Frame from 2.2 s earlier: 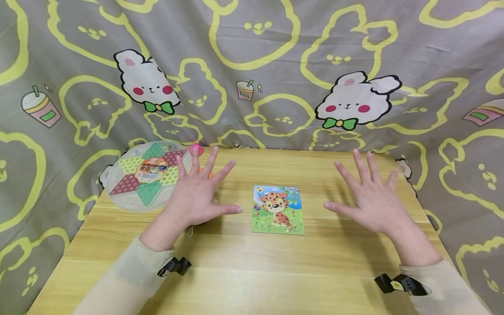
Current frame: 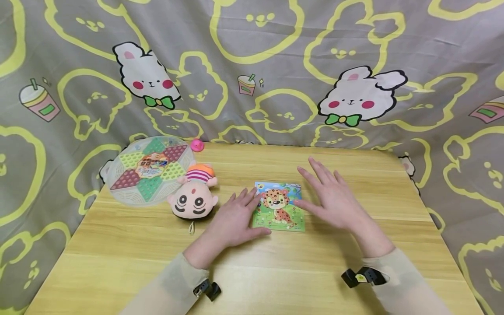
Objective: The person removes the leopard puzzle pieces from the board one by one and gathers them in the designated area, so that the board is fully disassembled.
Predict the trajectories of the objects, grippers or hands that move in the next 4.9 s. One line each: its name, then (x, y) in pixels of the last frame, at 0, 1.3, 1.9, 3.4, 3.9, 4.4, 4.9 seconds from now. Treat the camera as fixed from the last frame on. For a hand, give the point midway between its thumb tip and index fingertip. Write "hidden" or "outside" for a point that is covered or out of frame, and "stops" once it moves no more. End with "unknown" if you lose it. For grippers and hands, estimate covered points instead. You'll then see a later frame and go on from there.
right hand: (298, 185) (279, 186) (267, 190) (261, 190) (262, 191) stops

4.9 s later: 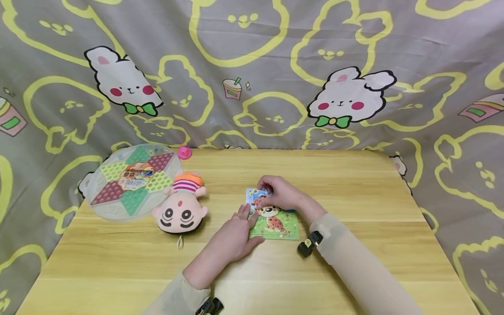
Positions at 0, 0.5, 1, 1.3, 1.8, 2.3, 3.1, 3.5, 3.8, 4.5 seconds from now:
blue corner puzzle piece with bee and leopard ear: (256, 196) (256, 196) (256, 195) (256, 196) (261, 195) (273, 193) (299, 192) (309, 194) (313, 197) (316, 198)
right hand: (256, 200) (255, 199) (256, 198) (258, 198) (261, 197) (273, 194) (300, 194) (312, 196) (317, 198) (317, 199)

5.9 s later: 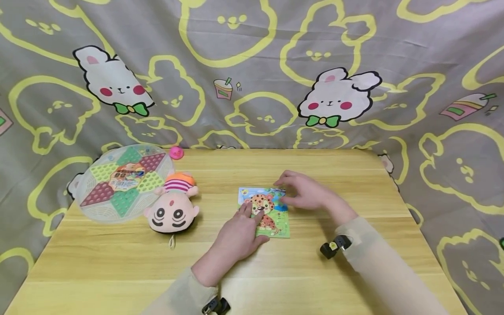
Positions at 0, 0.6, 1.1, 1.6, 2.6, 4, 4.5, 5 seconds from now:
right hand: (277, 194) (259, 198) (257, 199) (257, 199) (257, 201) (259, 199) (261, 199) (263, 194)

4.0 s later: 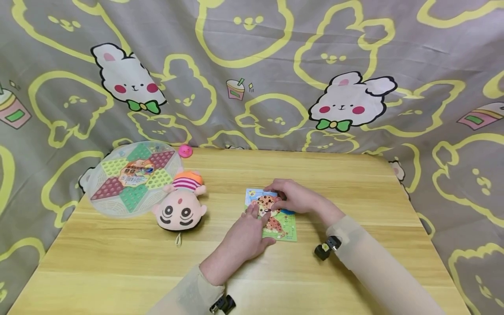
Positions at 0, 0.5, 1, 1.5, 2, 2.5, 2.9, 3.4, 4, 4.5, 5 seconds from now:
puzzle piece with spotted leopard forehead: (269, 197) (269, 197) (270, 195) (276, 194) (289, 192) (308, 193) (323, 196) (336, 198) (337, 201) (336, 201) hidden
right hand: (267, 200) (269, 201) (271, 196) (277, 196) (290, 195) (310, 197) (326, 198) (339, 201) (341, 202) (340, 201) (308, 197)

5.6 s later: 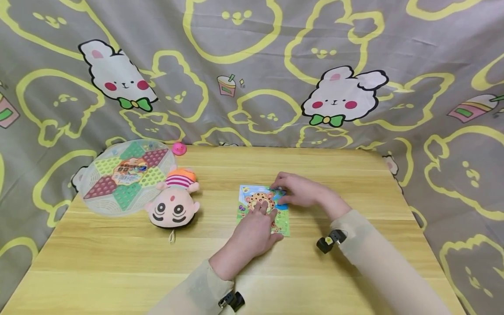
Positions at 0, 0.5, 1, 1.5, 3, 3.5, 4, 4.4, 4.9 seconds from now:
blue-green corner puzzle piece with tree: (280, 194) (280, 194) (278, 194) (279, 193) (284, 192) (297, 191) (318, 190) (334, 189) (350, 195)
right hand: (274, 197) (272, 198) (272, 198) (274, 197) (285, 194) (298, 192) (321, 193) (337, 192) (354, 196)

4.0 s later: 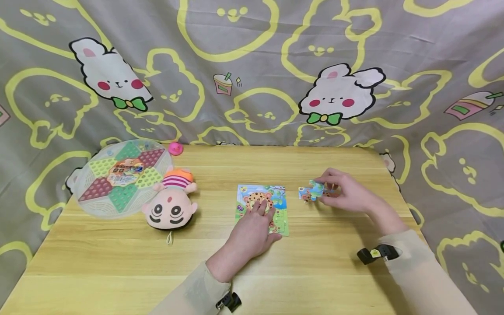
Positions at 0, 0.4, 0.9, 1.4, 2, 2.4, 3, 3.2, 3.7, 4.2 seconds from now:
blue-green corner puzzle piece with tree: (317, 189) (332, 188) (348, 193) stops
right hand: (319, 191) (335, 190) (351, 195) (354, 198) (348, 194) (328, 198) (282, 204) (269, 205) (250, 207) (249, 209)

